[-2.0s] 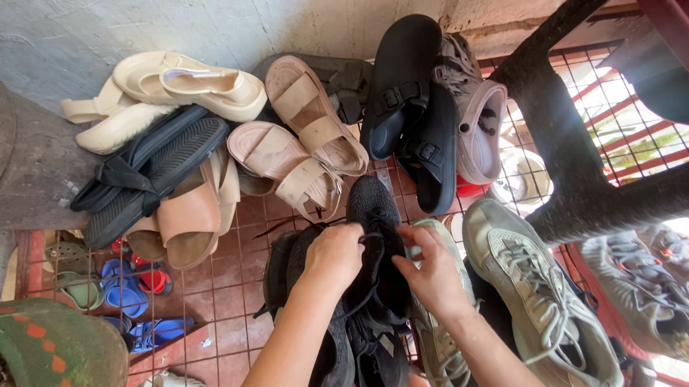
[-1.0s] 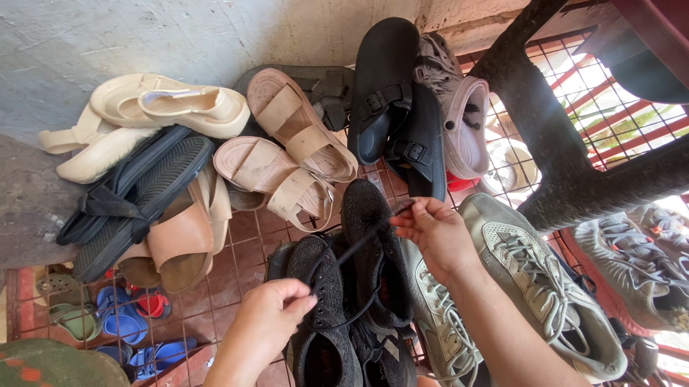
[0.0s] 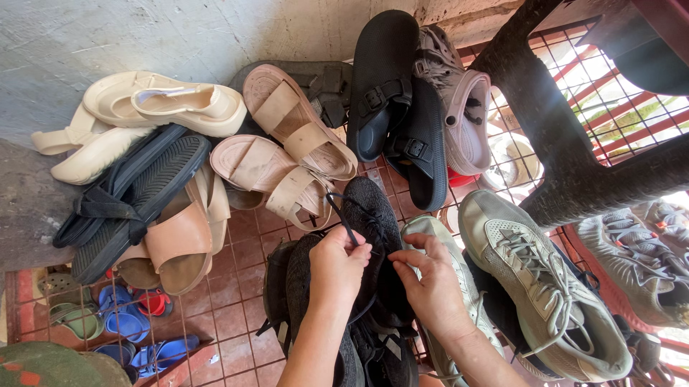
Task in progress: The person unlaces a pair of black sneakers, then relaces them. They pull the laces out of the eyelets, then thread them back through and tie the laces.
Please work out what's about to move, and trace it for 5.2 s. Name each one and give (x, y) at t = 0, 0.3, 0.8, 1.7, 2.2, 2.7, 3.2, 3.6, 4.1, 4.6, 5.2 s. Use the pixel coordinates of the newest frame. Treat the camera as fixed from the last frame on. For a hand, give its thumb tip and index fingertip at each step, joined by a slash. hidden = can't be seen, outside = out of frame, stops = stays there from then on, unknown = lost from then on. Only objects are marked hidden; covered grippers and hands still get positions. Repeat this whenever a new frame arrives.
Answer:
black knit sneaker: (378, 250) (378, 251) (378, 252) (379, 248) (375, 235) (378, 242) stops
black shoelace: (344, 224) (345, 224) (341, 226) (392, 236) (355, 251) (402, 230) (408, 170) (410, 160) (412, 191) (389, 197) (377, 215)
left hand: (367, 245)/(363, 242) (368, 245)/(364, 245) (369, 246)/(363, 244) (382, 262)/(354, 213) (373, 254)/(385, 247) (414, 271)/(419, 253) (446, 199)/(432, 193) (407, 208)/(378, 171) (423, 229)/(421, 215) (394, 188)/(389, 201) (286, 234)/(278, 214)
right hand: (397, 267)/(393, 256) (388, 269)/(386, 256) (388, 267)/(385, 254) (422, 230)/(413, 227) (391, 282)/(378, 268) (436, 184)/(421, 187) (453, 149)/(438, 134) (432, 197)/(430, 203) (423, 161)/(412, 165) (405, 163)/(407, 164) (466, 210)/(465, 182)

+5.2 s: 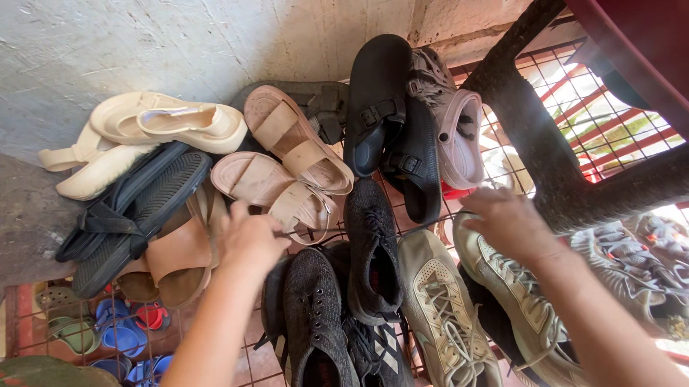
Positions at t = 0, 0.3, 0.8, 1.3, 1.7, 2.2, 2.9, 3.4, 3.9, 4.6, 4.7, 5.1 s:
black knit sneaker: (372, 249) (372, 249) (372, 249) (372, 249) (372, 249) (372, 249) (372, 249) (368, 240) (532, 267) (520, 249) stops
black shoelace: (375, 228) (379, 233) (379, 237) (381, 208) (384, 222) (381, 229) (375, 237) (364, 236) (521, 242) (515, 229) stops
left hand: (286, 247)/(279, 227) (361, 233)/(370, 221) (348, 235)/(355, 232) (378, 219)/(372, 203) (373, 220)/(373, 213) (376, 225)/(364, 234) (341, 241)/(335, 241) (355, 261)/(349, 238) (563, 341)/(512, 269) (449, 366)/(417, 322) (358, 366)/(337, 334) (299, 376)/(285, 328)
right hand: (461, 224)/(459, 197) (394, 247)/(391, 234) (405, 248)/(409, 249) (386, 203)/(383, 200) (382, 220)/(380, 218) (380, 216)/(374, 229) (415, 230)/(409, 224) (379, 254)/(386, 220) (544, 259)/(526, 216) (478, 328)/(466, 281) (419, 337)/(410, 306) (357, 328)/(367, 320)

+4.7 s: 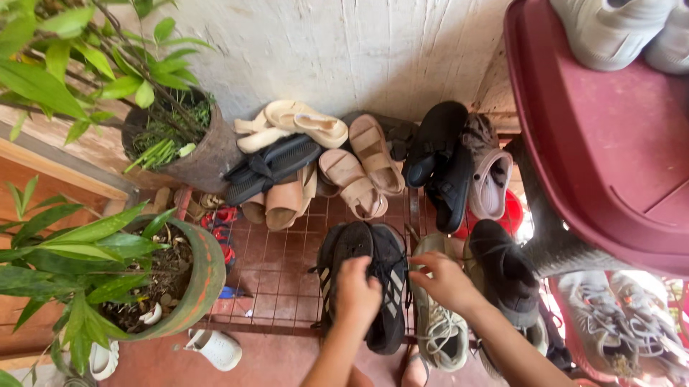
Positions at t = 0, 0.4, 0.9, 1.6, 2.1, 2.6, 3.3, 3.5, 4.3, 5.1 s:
black knit sneaker: (353, 269) (350, 275) (349, 268) (358, 275) (358, 275) (358, 275) (358, 275) (358, 275) (367, 271) (364, 266)
black shoelace: (410, 239) (410, 239) (380, 218) (370, 179) (372, 183) (345, 223) (353, 191) (384, 209) (384, 224) (316, 243)
left hand: (373, 280)/(366, 260) (330, 289)/(329, 261) (328, 262)/(326, 225) (281, 155)/(286, 160) (253, 178)/(259, 186) (335, 207)/(347, 207) (251, 167)/(249, 160) (332, 214)/(337, 209) (370, 254)/(370, 248) (290, 219)/(291, 218)
right hand: (413, 277)/(414, 263) (373, 284)/(381, 283) (362, 222)/(368, 222) (424, 184)/(424, 191) (487, 155)/(486, 166) (332, 230)/(322, 216) (435, 189)/(427, 176) (389, 231)/(390, 225) (377, 247)/(376, 243) (376, 253)/(375, 238)

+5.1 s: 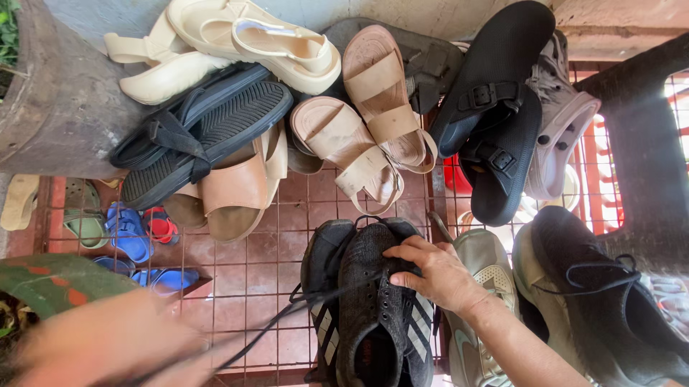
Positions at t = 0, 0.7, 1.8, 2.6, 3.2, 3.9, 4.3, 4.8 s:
black knit sneaker: (372, 306) (391, 349) (361, 310) (359, 303) (356, 304) (372, 328) (372, 328) (381, 302)
black shoelace: (291, 310) (426, 232) (365, 224) (366, 223) (397, 244) (440, 304) (410, 240) (263, 274)
left hand: (224, 306)/(230, 296) (428, 241)/(423, 233) (355, 267)/(352, 264) (356, 271)/(350, 267) (358, 294)/(350, 251) (344, 246)/(320, 199) (428, 277)/(442, 272) unknown
right hand: (392, 284)/(385, 253) (454, 239)/(438, 236) (376, 286)/(370, 273) (368, 282)/(369, 270) (386, 280)/(381, 275) (495, 278)/(487, 283) (461, 217)/(439, 217) (382, 241)/(389, 232)

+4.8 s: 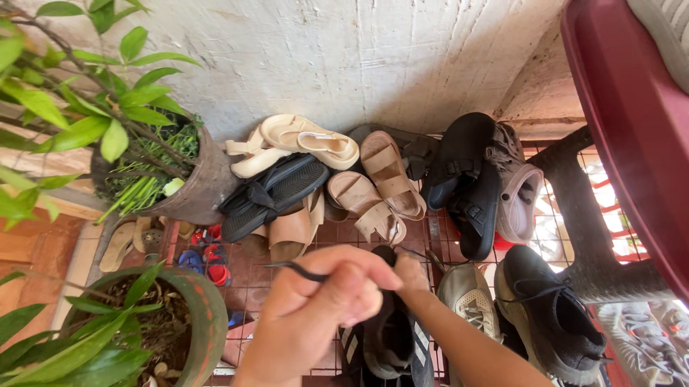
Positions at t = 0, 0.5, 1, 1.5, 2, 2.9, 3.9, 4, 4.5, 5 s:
black knit sneaker: (389, 322) (370, 318) (370, 318) (370, 318) (370, 318) (370, 318) (370, 318) (370, 318) (368, 317) (362, 320)
black shoelace: (312, 275) (350, 241) (340, 223) (371, 243) (360, 239) (349, 224) (350, 237) (351, 236) (337, 229) (331, 222)
left hand: (351, 276)/(381, 290) (345, 252)/(354, 231) (346, 216)/(365, 227) (332, 246)/(344, 253) (318, 249)/(320, 251) (345, 237)/(357, 234) (347, 237)/(348, 244) (329, 219)/(337, 228) (346, 202)/(354, 210) (351, 183)/(361, 196)
right hand: (387, 275)/(393, 269) (383, 225)/(381, 235) (348, 179)/(334, 190) (414, 266)/(412, 267) (391, 272)/(392, 263) (352, 217)/(361, 197) (371, 231)/(365, 217) (381, 234)/(378, 226) (367, 280)/(374, 278) (361, 282)/(368, 275)

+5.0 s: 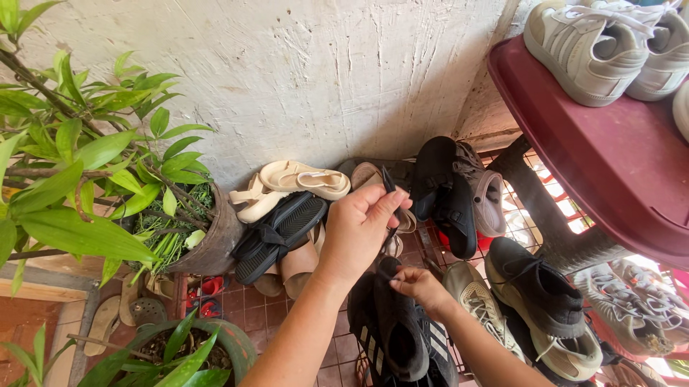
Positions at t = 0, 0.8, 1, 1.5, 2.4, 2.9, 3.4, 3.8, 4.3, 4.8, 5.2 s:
black shoelace: (391, 226) (431, 208) (435, 206) (447, 214) (400, 222) (467, 239) (445, 257) (443, 254) (410, 246) (445, 311) (445, 312)
left hand: (402, 194)/(408, 203) (442, 218)/(449, 225) (443, 221)/(453, 225) (459, 230)/(467, 232) (409, 182)/(418, 178) (447, 281)/(444, 277) (382, 296)/(356, 290) (375, 284)/(359, 273) (532, 320)/(526, 320) (404, 335)/(385, 311) (397, 325)/(380, 309)
right hand: (391, 287)/(394, 280) (385, 291)/(392, 283) (388, 285)/(394, 277) (386, 295)/(390, 286) (417, 260)/(413, 267) (485, 163)/(465, 170) (455, 212)/(450, 215) (468, 178)/(462, 182) (418, 176)/(410, 175) (389, 298)/(388, 296) (388, 293)/(385, 295)

